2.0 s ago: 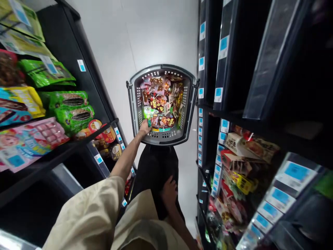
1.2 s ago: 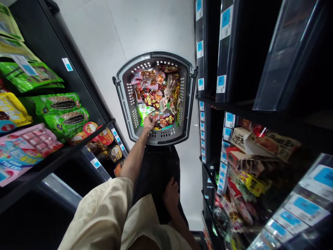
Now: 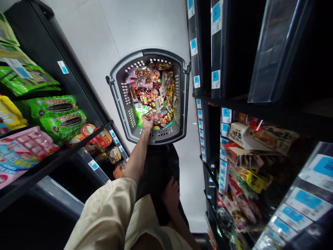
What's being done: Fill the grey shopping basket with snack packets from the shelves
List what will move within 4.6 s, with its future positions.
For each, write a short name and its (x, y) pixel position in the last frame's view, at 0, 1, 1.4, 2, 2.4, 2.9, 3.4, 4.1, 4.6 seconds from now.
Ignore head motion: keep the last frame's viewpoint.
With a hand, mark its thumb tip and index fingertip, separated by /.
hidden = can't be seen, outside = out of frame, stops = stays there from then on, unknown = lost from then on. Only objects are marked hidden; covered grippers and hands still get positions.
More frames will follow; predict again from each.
brown snack packets with yellow trim: (160, 120) (153, 123) (107, 151) hidden hidden hidden hidden hidden hidden
brown snack packets with teal trim: hidden (162, 127) (103, 161) hidden hidden hidden outside outside outside
left hand: (153, 119)/(146, 115) (148, 123)/(147, 116) (103, 147)/(101, 137) unknown
right hand: (169, 189)/(172, 177) (165, 188)/(171, 176) (152, 188)/(161, 174) unknown

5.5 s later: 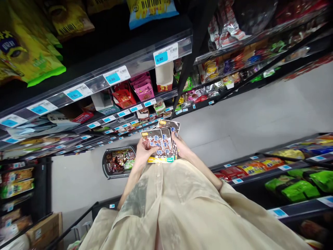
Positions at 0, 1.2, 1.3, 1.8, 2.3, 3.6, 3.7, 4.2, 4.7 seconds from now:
brown snack packets with yellow trim: (156, 146) (161, 143) (161, 143) (164, 141) (165, 141) (160, 146) stops
brown snack packets with teal trim: (168, 144) hidden hidden hidden hidden hidden hidden hidden (172, 153)
right hand: (169, 130)/(165, 132) (161, 138)/(166, 134) (163, 136)/(166, 134) (178, 133)/(179, 130) (171, 131)/(177, 127) (168, 139)/(168, 132) (164, 142)/(165, 134) (169, 142)/(166, 133) (167, 141)/(162, 132)

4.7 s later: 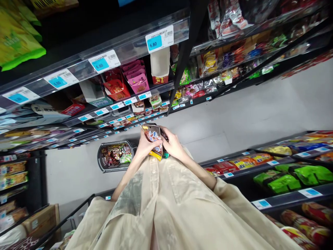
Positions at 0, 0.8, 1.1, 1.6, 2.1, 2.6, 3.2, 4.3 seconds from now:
brown snack packets with yellow trim: (154, 142) (149, 140) (151, 141) (140, 142) (147, 142) (135, 135) (130, 138) (119, 147)
brown snack packets with teal trim: (165, 147) (162, 140) (165, 139) (167, 133) (175, 136) (175, 130) (172, 129) (131, 123)
left hand: (160, 140)/(150, 129) (147, 136)/(148, 139) (151, 141)/(149, 136) (136, 139)/(137, 140) (147, 144)/(145, 139) (137, 134)/(136, 132) (133, 136)/(129, 134) (119, 151)/(123, 143)
right hand: (160, 135)/(155, 126) (155, 138)/(158, 127) (156, 138)/(160, 133) (163, 129)/(168, 126) (171, 134)/(171, 131) (173, 128)/(171, 128) (169, 128)/(168, 126) (122, 133)/(126, 122)

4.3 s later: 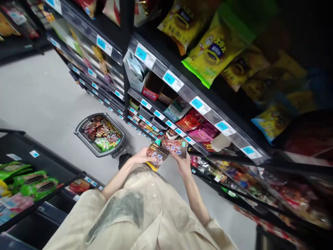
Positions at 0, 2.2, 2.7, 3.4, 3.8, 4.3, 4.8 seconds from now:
brown snack packets with yellow trim: (156, 156) (168, 124) (152, 151) (149, 157) (154, 163) (159, 162) (161, 167)
brown snack packets with teal trim: (174, 147) (185, 104) (179, 107) stops
left hand: (158, 162)/(158, 155) (167, 128)/(168, 122) (154, 155)/(161, 138) (146, 160)/(145, 158) (149, 150)/(150, 152) (160, 122)/(164, 125) (164, 101)/(169, 101)
right hand: (171, 152)/(176, 146) (181, 99)/(182, 101) (156, 149)/(155, 143) (152, 160)/(151, 153) (156, 169)/(154, 157) (160, 167)/(162, 157) (160, 172)/(163, 165)

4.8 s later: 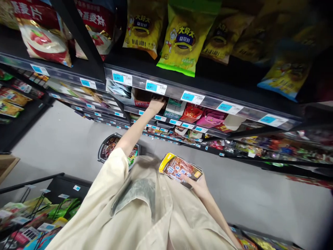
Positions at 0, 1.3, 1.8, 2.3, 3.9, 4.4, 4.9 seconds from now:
brown snack packets with yellow trim: (180, 170) (155, 108) (158, 103) (160, 98) (160, 101) stops
yellow cardboard display box: (158, 103) (158, 109) (159, 107) (158, 107) (160, 111) stops
left hand: (159, 105)/(164, 102) (159, 118)/(162, 117) (159, 118)/(162, 117) (159, 120)/(161, 117) (150, 180)/(151, 181) unknown
right hand: (181, 175)/(182, 167) (162, 111)/(156, 104) unknown

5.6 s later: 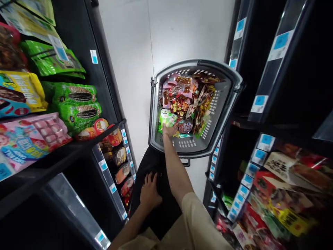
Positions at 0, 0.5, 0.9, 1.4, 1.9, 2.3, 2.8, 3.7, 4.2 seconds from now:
green and white snack packets: (168, 120) (167, 118) (167, 119) (166, 120) (172, 125) (245, 240) hidden hidden hidden
left hand: (157, 196)/(157, 173) (160, 196)/(159, 172) (157, 194)/(157, 172) (157, 193)/(157, 172) (156, 195)/(156, 173) (149, 213)/(151, 201) unknown
right hand: (165, 124)/(174, 124) (161, 126)/(164, 120) (161, 123)/(172, 117) (163, 123)/(166, 121) (169, 128)/(173, 123) outside/(234, 198) unknown

